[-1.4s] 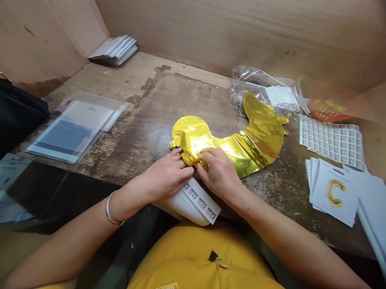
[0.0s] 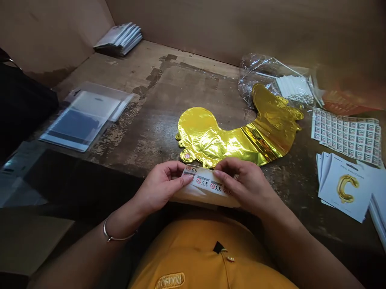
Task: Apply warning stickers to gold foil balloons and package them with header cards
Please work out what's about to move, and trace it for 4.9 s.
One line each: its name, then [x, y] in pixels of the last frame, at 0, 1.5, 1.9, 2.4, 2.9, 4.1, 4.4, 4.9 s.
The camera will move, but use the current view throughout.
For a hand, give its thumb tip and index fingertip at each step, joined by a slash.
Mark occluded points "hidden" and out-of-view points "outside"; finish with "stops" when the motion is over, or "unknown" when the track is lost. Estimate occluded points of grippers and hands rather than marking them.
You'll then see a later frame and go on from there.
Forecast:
white backing sheet with CE warning stickers: [203, 186] [191, 187] [189, 187] [189, 187] [188, 188] [192, 186] [192, 188] [202, 187]
left hand: [197, 176]/[193, 175] [191, 170]/[194, 175] [191, 169]/[194, 175] [190, 169]/[193, 174] [190, 169]/[191, 176] [191, 169]/[192, 178] [194, 172]/[193, 176] [190, 177]/[191, 176]
right hand: [214, 172]/[214, 177] [196, 171]/[191, 166] [196, 172]/[193, 170] [197, 171]/[194, 170] [194, 173]/[191, 171] [194, 167]/[193, 167] [195, 172]/[191, 170] [213, 154]/[213, 154]

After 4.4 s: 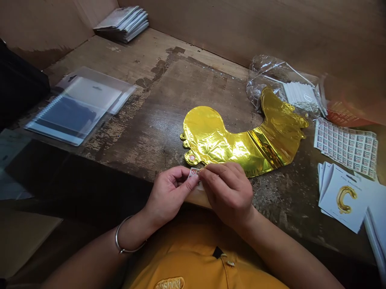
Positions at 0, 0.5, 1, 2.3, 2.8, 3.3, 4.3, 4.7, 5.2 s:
gold foil letter C balloon: [243, 151] [243, 151] [247, 146] [244, 150] [256, 150] [261, 146] [242, 153] [250, 155] [250, 155]
white backing sheet with CE warning stickers: [198, 194] [209, 194] [195, 201] [194, 199] [196, 196] [202, 198] [199, 198] [220, 203] [229, 217]
left hand: [201, 177]/[199, 181] [197, 182]/[197, 180] [186, 176]/[191, 177] [184, 174]/[186, 175] [182, 173]/[178, 175] [197, 172]/[199, 172] [196, 174]/[199, 174] [201, 181]/[190, 184] [207, 198]/[194, 199]
right hand: [203, 177]/[198, 175] [224, 159]/[224, 159] [205, 147]/[208, 154] [200, 160]/[194, 152] [201, 153]/[202, 156] [207, 140]/[214, 148] [312, 126]/[314, 123] [292, 211]/[275, 198] [281, 209]/[270, 203]

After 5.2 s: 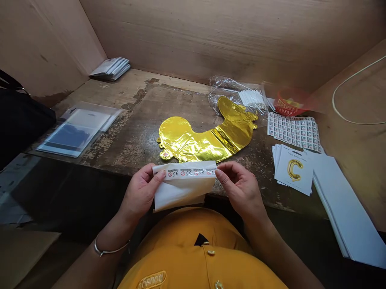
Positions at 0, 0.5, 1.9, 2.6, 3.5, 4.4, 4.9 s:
white backing sheet with CE warning stickers: [185, 184] [190, 180] [190, 191] [183, 185] [183, 183] [186, 182] [186, 184]
left hand: [167, 172]/[163, 177] [179, 181]/[180, 162] [183, 189]/[181, 178] [164, 177]/[155, 164] [166, 176]/[164, 183] [178, 174]/[177, 180] [187, 175]/[185, 176]
right hand: [216, 170]/[215, 172] [209, 169]/[220, 167] [206, 179]/[205, 183] [205, 181]/[203, 185] [203, 178]/[203, 183] [199, 174]/[198, 175] [195, 174]/[193, 180]

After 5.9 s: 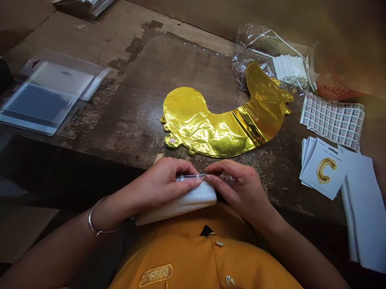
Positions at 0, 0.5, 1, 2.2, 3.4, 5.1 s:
gold foil letter C balloon: [227, 133] [227, 133] [227, 133] [226, 129] [232, 125] [223, 132]
white backing sheet with CE warning stickers: [184, 201] [181, 201] [184, 188] [169, 170] [164, 169] [171, 169]
left hand: [201, 180]/[199, 184] [201, 180]/[198, 187] [186, 175]/[185, 178] [171, 160]/[173, 163] [161, 152]/[162, 157] [181, 151]/[177, 157]
right hand: [207, 176]/[204, 171] [208, 177]/[200, 178] [217, 162]/[213, 163] [181, 131]/[182, 136] [180, 126]/[195, 136] [301, 81]/[309, 73]

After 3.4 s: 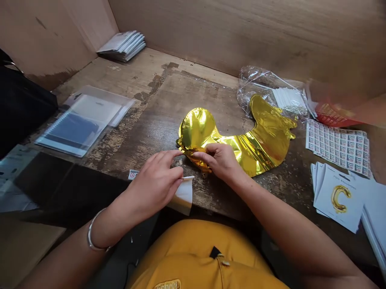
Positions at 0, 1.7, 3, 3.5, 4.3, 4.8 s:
gold foil letter C balloon: [242, 153] [234, 156] stops
white backing sheet with CE warning stickers: [180, 193] [186, 193] [186, 204] [181, 215] [181, 214] [180, 210]
left hand: [178, 176]/[178, 180] [195, 175]/[191, 181] [194, 189]/[191, 194] [197, 191]/[195, 196] [197, 191]/[194, 195] [193, 193]/[193, 195]
right hand: [194, 151]/[207, 161] [302, 113]/[308, 107] [209, 188]/[207, 185] [203, 192]/[197, 186] [204, 194]/[197, 188] [205, 194]/[201, 197]

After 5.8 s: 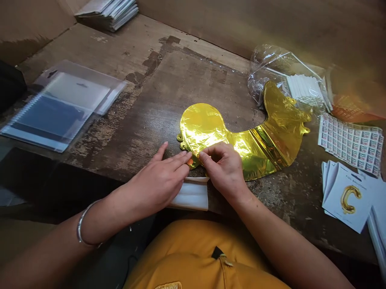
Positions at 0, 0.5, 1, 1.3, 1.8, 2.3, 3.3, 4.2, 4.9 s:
gold foil letter C balloon: [246, 152] [244, 152] [248, 153] [254, 154] [260, 154] [268, 151] [245, 156] [251, 161] [251, 161]
white backing sheet with CE warning stickers: [190, 194] [190, 195] [190, 197] [186, 199] [187, 199] [191, 199] [193, 198] [194, 210] [183, 217]
left hand: [180, 177]/[188, 176] [180, 179]/[191, 174] [180, 177]/[191, 172] [175, 177]/[180, 178] [177, 175]/[179, 177] [189, 178]/[191, 181] [188, 175]/[189, 181] [199, 195]/[195, 195] [200, 196]/[198, 196]
right hand: [202, 152]/[202, 157] [200, 154]/[202, 160] [199, 168]/[193, 160] [202, 163]/[197, 159] [203, 150]/[206, 159] [211, 136]/[218, 147] [318, 116]/[321, 110] [218, 191]/[212, 178] [206, 199]/[197, 193]

